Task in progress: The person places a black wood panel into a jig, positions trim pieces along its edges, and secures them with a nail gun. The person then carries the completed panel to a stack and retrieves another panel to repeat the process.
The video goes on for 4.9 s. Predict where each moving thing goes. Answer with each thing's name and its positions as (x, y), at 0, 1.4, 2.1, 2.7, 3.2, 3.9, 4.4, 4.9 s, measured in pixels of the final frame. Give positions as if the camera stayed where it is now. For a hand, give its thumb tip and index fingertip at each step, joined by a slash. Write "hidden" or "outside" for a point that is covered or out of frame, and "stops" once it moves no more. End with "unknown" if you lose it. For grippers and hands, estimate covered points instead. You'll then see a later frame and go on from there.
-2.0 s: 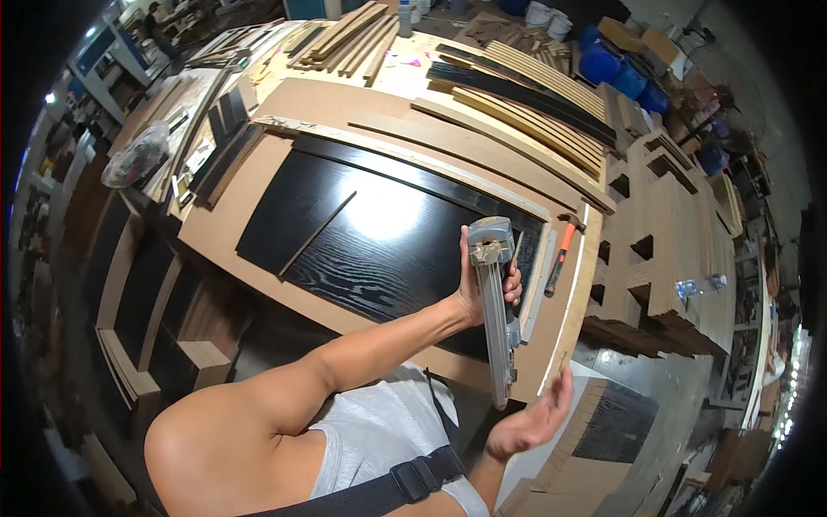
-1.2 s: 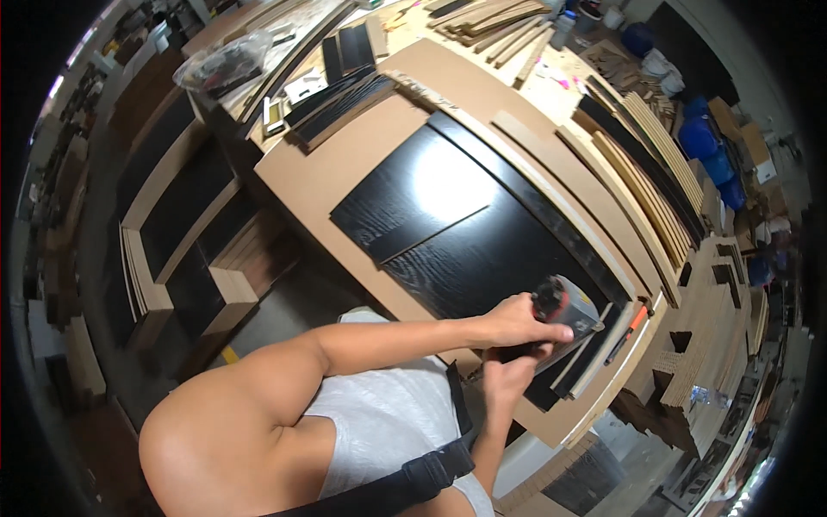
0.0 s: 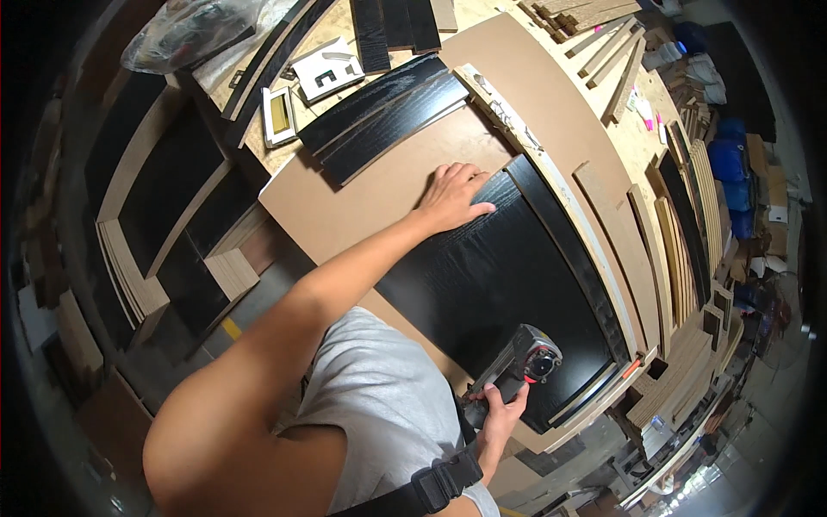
gray pneumatic nail gun: (514, 368) (530, 281) (538, 258) (534, 246) (539, 234) (531, 269) (500, 325) (480, 295)
short black trim strip: (447, 217) (452, 227) stops
left hand: (491, 208)/(489, 179) (493, 203)/(494, 184) (495, 198)/(495, 182) (494, 198)/(495, 181) (494, 199)/(496, 181) (485, 205)/(486, 186) (410, 274)/(404, 261) (410, 272)/(405, 264)
right hand: (488, 384)/(509, 374) (516, 309)/(523, 286) (529, 277)/(530, 254) (523, 265)/(524, 245) (527, 255)/(528, 233) (516, 292)/(517, 276) (483, 354)/(488, 336) (471, 321)/(474, 303)

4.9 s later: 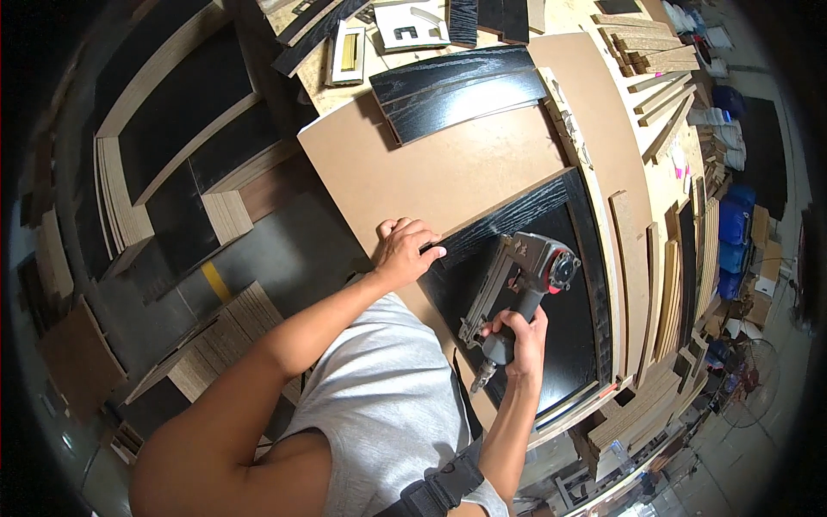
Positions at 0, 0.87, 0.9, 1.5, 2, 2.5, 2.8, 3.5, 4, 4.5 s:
gray pneumatic nail gun: (518, 291) (528, 281) (528, 281) (508, 309) (477, 308) (486, 320) (513, 372) (543, 447) (551, 429) (553, 426)
short black trim strip: (495, 224) (497, 223) (496, 223) (498, 222) (495, 224) (499, 222) (495, 217) (496, 192) stops
left hand: (442, 252)/(438, 242) (443, 251)/(437, 241) (443, 251)/(438, 241) (445, 250)/(440, 239) (443, 246)/(440, 239) (444, 247)/(439, 239) (449, 245)/(433, 233) (405, 203)/(393, 184) (572, 283)/(590, 257) (617, 277)/(633, 264)
right hand: (506, 314)/(508, 297) (516, 296)/(518, 271) (517, 296)/(518, 271) (495, 331)/(496, 309) (461, 336)/(464, 315) (465, 350)/(471, 335) (491, 389)/(498, 380) (528, 446)/(533, 442) (539, 429)/(549, 434) (540, 425)/(548, 432)

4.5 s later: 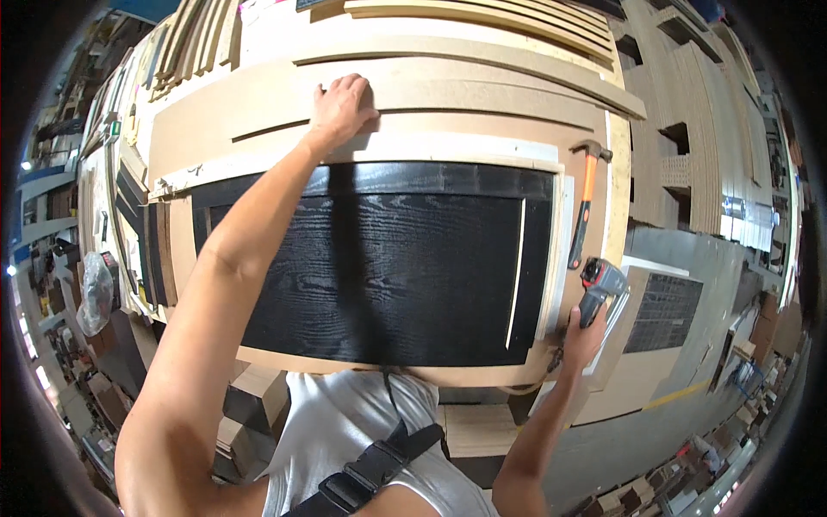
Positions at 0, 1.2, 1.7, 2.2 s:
gray pneumatic nail gun: (596, 292) (582, 319) stops
long black trim strip with tan back: (420, 98) (352, 337) stops
left hand: (372, 111)/(362, 80) (313, 342)/(305, 324) (234, 321)/(226, 313) (231, 319)/(224, 313)
right hand: (576, 309)/(602, 303) (536, 355)/(551, 346) (520, 349)/(544, 340) (521, 340)/(527, 338)

